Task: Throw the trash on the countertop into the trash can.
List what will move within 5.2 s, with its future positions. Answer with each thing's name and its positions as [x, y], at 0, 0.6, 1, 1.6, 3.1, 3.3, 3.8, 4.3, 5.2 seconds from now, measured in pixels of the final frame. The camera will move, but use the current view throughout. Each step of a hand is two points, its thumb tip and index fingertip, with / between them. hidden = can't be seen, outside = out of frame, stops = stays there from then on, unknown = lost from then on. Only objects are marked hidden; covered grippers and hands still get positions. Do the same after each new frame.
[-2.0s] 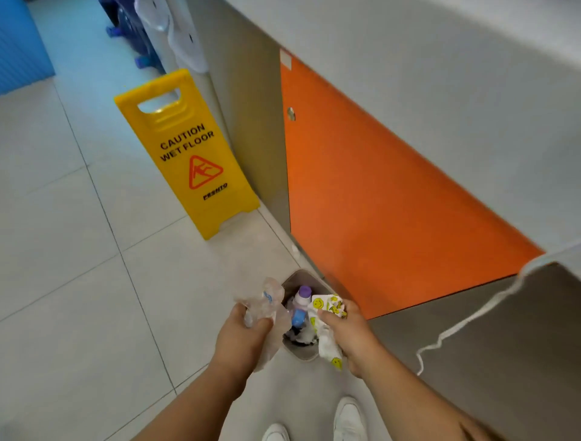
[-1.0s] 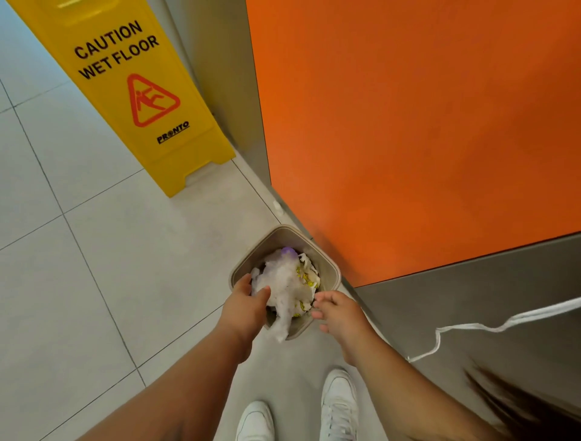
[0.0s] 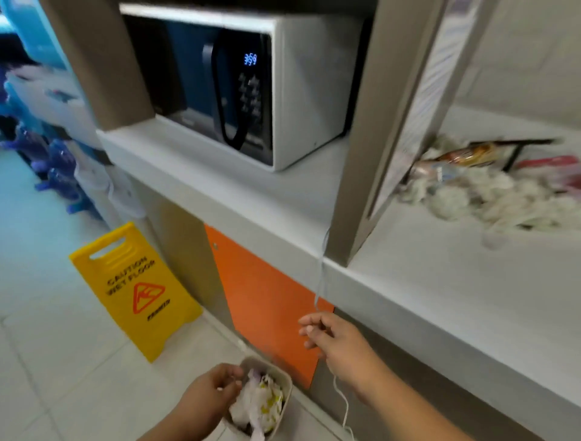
thin white tissue piece: hidden [491, 239] [491, 239] [474, 244] [492, 256] [493, 233] [486, 244] [450, 251] [456, 247]
crumpled tissue with brown sachet: hidden [505, 215] [505, 215] [505, 215] [528, 210] [548, 198] [511, 219] [520, 232] [531, 249]
left hand: [240, 386]/[244, 379] [382, 290]/[394, 283] [465, 247]/[482, 241] [489, 228]/[504, 221] [480, 240]/[498, 240] [473, 208]/[501, 201] [520, 274]/[510, 231] [481, 258]/[474, 237] [465, 241]/[468, 236]
right hand: [312, 332]/[300, 328] [486, 272]/[470, 267] [536, 243]/[526, 229] [513, 243]/[498, 239] [564, 215]/[552, 203] outside/[578, 183] [518, 229]/[519, 204] [530, 236]/[524, 224] [552, 250]/[540, 245]

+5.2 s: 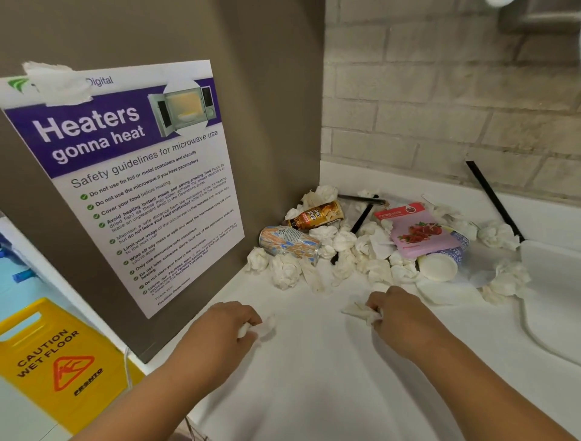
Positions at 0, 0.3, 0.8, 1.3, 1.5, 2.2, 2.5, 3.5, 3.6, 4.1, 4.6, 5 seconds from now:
thin white tissue piece: [259, 328] [246, 332] [119, 385] outside outside outside outside outside outside hidden hidden hidden
crumpled tissue with brown sachet: [361, 312] [328, 329] [215, 373] outside [112, 440] outside outside outside outside hidden hidden hidden
left hand: [256, 325]/[264, 318] [248, 330]/[252, 325] [135, 385]/[137, 388] outside outside outside outside outside outside outside [148, 388]/[163, 379] [267, 336]/[279, 329]
right hand: [372, 314]/[366, 308] [333, 334]/[334, 333] [213, 382]/[211, 377] outside outside outside outside outside outside [103, 429]/[90, 424] [256, 350]/[241, 344] [381, 299]/[370, 296]

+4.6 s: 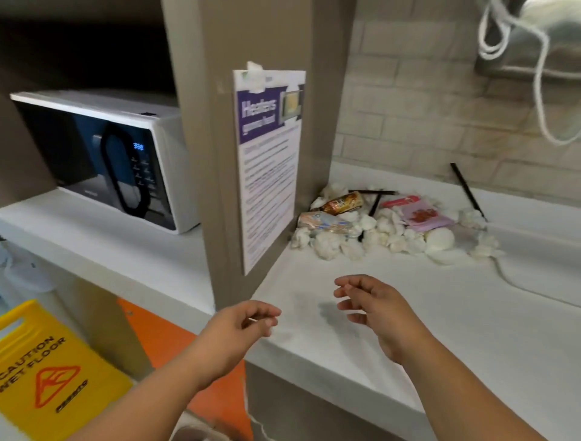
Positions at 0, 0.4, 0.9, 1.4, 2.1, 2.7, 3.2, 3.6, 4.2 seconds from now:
flat folded white napkin: [448, 257] [448, 257] [434, 259] [414, 265] [372, 273] [371, 273] [351, 267] [344, 261] [346, 263]
loosely crumpled white tissue: [486, 246] [486, 246] [486, 246] [486, 246] [472, 238] [471, 252] [470, 246] [469, 249] [453, 264]
large white tissue ball: [328, 245] [328, 245] [328, 245] [328, 245] [328, 245] [328, 245] [328, 245] [329, 245] [332, 260]
left hand: [272, 320]/[281, 313] [347, 281]/[355, 276] [382, 271]/[391, 268] [420, 273]/[419, 257] [368, 272]/[370, 267] [364, 269]/[368, 266] [339, 283]/[348, 275] [341, 273]/[337, 247] [339, 277]/[336, 243]
right hand: [348, 288]/[336, 285] [417, 255]/[409, 253] [454, 260]/[447, 258] [423, 265]/[420, 260] [477, 251]/[457, 243] [468, 263]/[461, 258] [467, 254]/[466, 248] [472, 253]/[468, 249] [447, 272]/[451, 265]

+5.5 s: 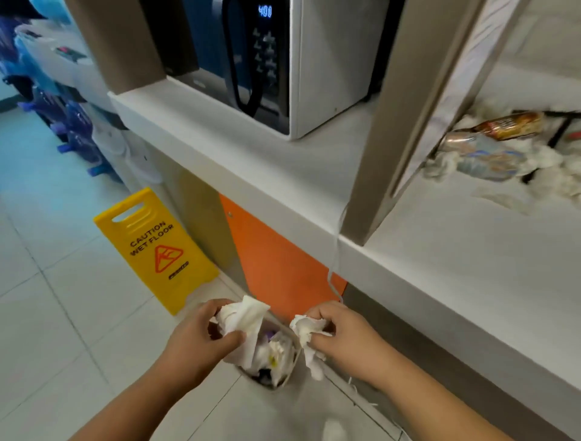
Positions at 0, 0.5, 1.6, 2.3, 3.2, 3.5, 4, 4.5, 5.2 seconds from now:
flat folded white napkin: [247, 329] [243, 353] [271, 345] hidden hidden hidden hidden hidden hidden
loosely crumpled white tissue: [309, 338] [285, 341] [273, 329] hidden hidden hidden hidden hidden hidden
large white tissue ball: [229, 319] [231, 343] [258, 339] hidden hidden hidden hidden hidden hidden
small white tissue ball: [440, 165] [440, 165] [440, 165] [440, 165] [440, 165] [440, 165] [446, 172] [466, 194] [504, 209]
bunch of white tissue scraps: [501, 199] [501, 199] [501, 199] [501, 199] [501, 199] [501, 199] [499, 198] [518, 211] outside
left hand: [241, 336]/[240, 308] [240, 356]/[237, 343] [247, 347]/[249, 339] [267, 315]/[277, 312] [500, 230]/[519, 227] [490, 205]/[491, 184] [470, 184]/[461, 146] [472, 197]/[494, 193] [517, 211]/[535, 199]
right hand: [309, 338]/[304, 330] [289, 341]/[283, 337] [286, 337]/[280, 334] [353, 275]/[341, 273] outside/[573, 225] [558, 211]/[534, 195] [544, 224]/[509, 197] [554, 219]/[533, 219] outside

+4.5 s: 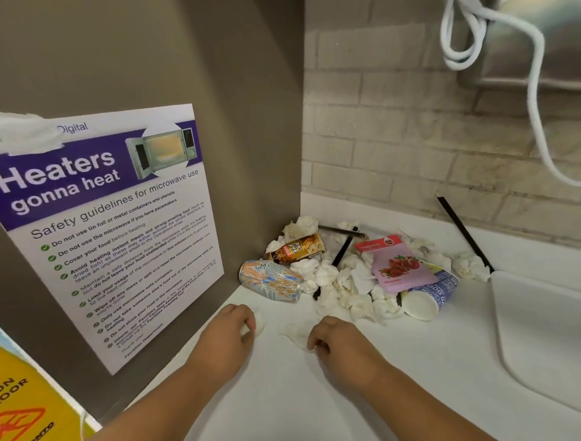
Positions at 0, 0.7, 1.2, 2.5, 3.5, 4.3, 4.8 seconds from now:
small white tissue ball: [253, 326] [276, 340] [273, 344] [250, 340] [233, 366] [177, 414] outside
bunch of white tissue scraps: [300, 335] [361, 307] [345, 319] [323, 311] [326, 312] [293, 327] outside
left hand: [250, 331]/[254, 330] [276, 345]/[281, 334] [269, 350]/[277, 338] [264, 350]/[258, 337] [230, 372]/[242, 341] [176, 423]/[186, 395] outside
right hand: [321, 342]/[306, 344] [360, 307]/[359, 296] [364, 325]/[352, 317] [319, 317]/[318, 281] [317, 333]/[316, 308] [267, 348]/[266, 330] outside

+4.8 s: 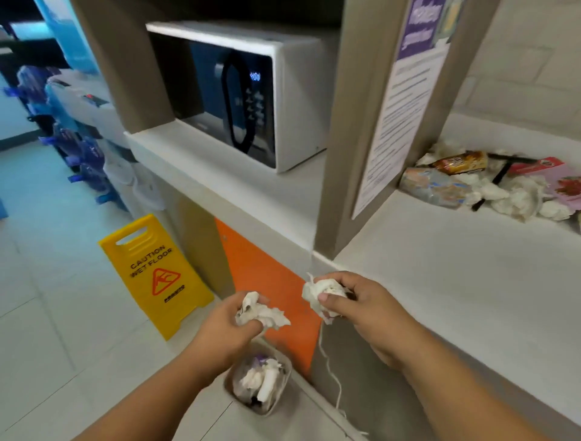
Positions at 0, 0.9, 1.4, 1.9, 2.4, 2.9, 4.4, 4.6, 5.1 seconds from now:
small white tissue ball: [260, 313] [227, 370] [238, 377] [255, 374] [255, 374] [255, 374] hidden hidden hidden
bunch of white tissue scraps: [323, 296] [271, 363] [260, 361] [260, 361] [260, 361] [260, 361] hidden hidden hidden
blue Bistro paper cup: outside outside outside outside outside outside outside outside [573, 245]
left hand: [261, 325]/[272, 306] [230, 370]/[224, 371] [239, 378]/[235, 377] [250, 373]/[239, 372] [239, 357]/[239, 356] [260, 332]/[263, 328] [501, 234]/[508, 232] [510, 237]/[519, 236] [546, 233]/[546, 226]
right hand: [319, 299]/[313, 285] [264, 352]/[261, 351] [270, 374]/[267, 371] [275, 364]/[270, 362] [271, 338]/[265, 335] [325, 295]/[314, 289] outside outside outside

